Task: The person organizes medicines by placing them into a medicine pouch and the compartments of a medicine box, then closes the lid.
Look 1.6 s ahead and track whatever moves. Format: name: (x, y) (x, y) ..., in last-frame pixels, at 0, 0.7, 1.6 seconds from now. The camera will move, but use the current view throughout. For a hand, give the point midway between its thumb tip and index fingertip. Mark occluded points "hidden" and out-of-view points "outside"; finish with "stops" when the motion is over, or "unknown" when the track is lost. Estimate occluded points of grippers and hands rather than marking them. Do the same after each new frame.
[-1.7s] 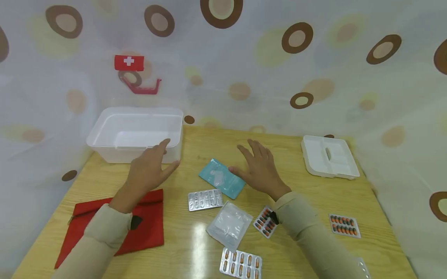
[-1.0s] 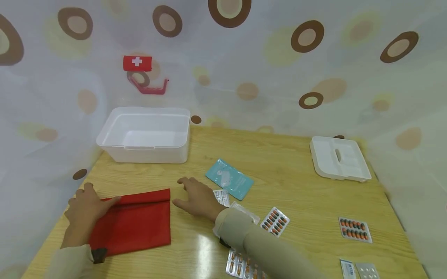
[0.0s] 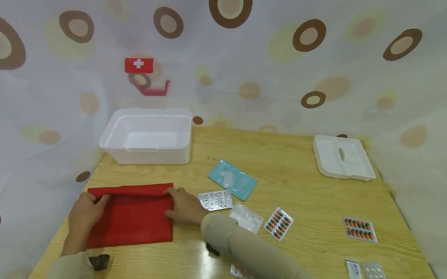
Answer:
red zippered pouch: (131, 215) (158, 177) (193, 169)
left hand: (112, 196) (133, 176) (176, 172)
right hand: (173, 199) (197, 161) (230, 159)

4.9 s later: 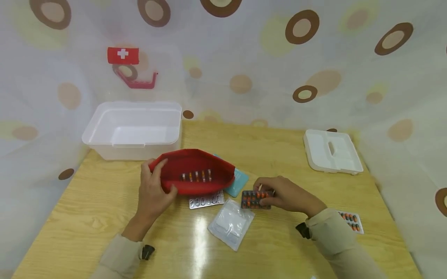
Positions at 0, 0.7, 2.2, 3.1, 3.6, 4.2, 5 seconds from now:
red zippered pouch: (193, 172) (192, 171) (186, 176) (178, 176) (178, 175) (184, 171) (182, 172)
blister pack of orange and dark green capsules: (257, 200) (195, 176) (193, 177) hidden hidden hidden hidden
clear white plastic packet: (231, 224) (231, 224) (231, 223) (183, 181) (184, 176) stops
silver foil blister strip: (206, 201) (206, 201) (206, 201) (206, 201) (206, 201) (202, 201) (190, 175)
left hand: (177, 172) (177, 171) (172, 173) (166, 175) (167, 174) (169, 175) (170, 176)
right hand: (260, 197) (207, 173) (237, 213) (202, 180) (202, 182) (219, 195) (210, 175)

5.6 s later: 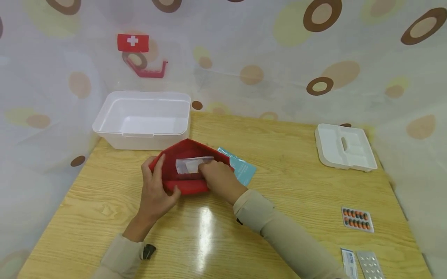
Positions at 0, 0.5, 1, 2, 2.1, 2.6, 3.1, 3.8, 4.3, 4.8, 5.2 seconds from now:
red zippered pouch: (190, 167) (192, 169) (193, 170) (194, 170) (194, 170) (191, 170) (192, 172) (211, 176) (211, 168) (217, 171) (218, 169)
teal sachet: (239, 167) (239, 167) (236, 169) (245, 133) (237, 131) (194, 175) (192, 181) (226, 181) stops
left hand: (178, 169) (178, 169) (178, 170) (181, 169) (181, 169) (182, 169) (173, 172) (185, 183) (186, 179) (189, 179) (189, 176)
right hand: (212, 174) (227, 146) (241, 165) (258, 133) (250, 134) (212, 169) (212, 181) (180, 192) (192, 181) (200, 182) (222, 173)

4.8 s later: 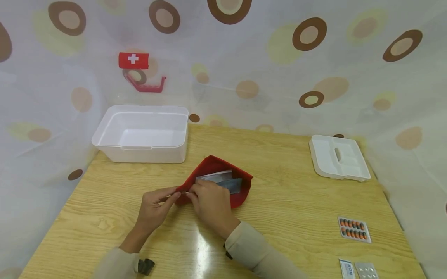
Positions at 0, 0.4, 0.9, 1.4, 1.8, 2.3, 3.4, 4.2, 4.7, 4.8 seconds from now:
red zippered pouch: (214, 181) (216, 179) (216, 182) (218, 182) (215, 182) (213, 180) (202, 176) (148, 118) (146, 131) (147, 133)
left hand: (186, 190) (186, 187) (184, 186) (183, 185) (179, 183) (176, 180) (171, 182) (119, 126) (128, 135) (130, 138)
right hand: (198, 192) (219, 183) (240, 179) (250, 179) (259, 175) (262, 173) (241, 173) (193, 128) (174, 144) (174, 145)

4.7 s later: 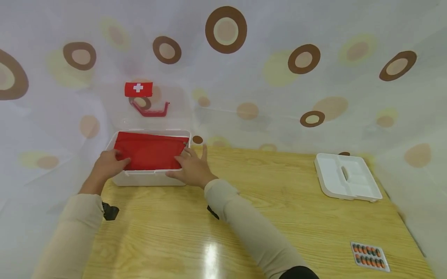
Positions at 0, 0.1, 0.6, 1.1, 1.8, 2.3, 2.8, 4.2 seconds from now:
red zippered pouch: (151, 152) (151, 153) (156, 161) (160, 161) (156, 162) stops
white compartment tray: (347, 177) (347, 177) (347, 177) (347, 177) (347, 177) (347, 175) (345, 176) (267, 204)
left hand: (134, 155) (136, 159) (152, 162) (165, 162) (177, 159) (220, 192) (231, 197) (250, 218)
right hand: (178, 163) (178, 164) (183, 167) (223, 181) (300, 194) (361, 188) (364, 185) (294, 188)

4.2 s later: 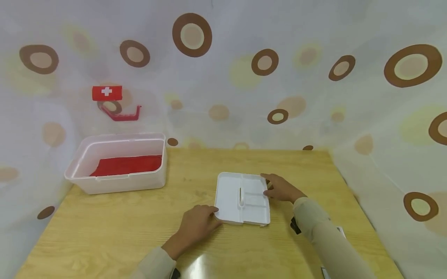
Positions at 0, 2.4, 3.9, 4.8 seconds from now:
white compartment tray: (242, 198) (222, 209) stops
silver blister pack of round tablets: hidden (329, 244) (239, 222) (239, 222)
left hand: (225, 213) (209, 213) (209, 216) (207, 217)
right hand: (265, 181) (315, 228) (329, 271) unknown

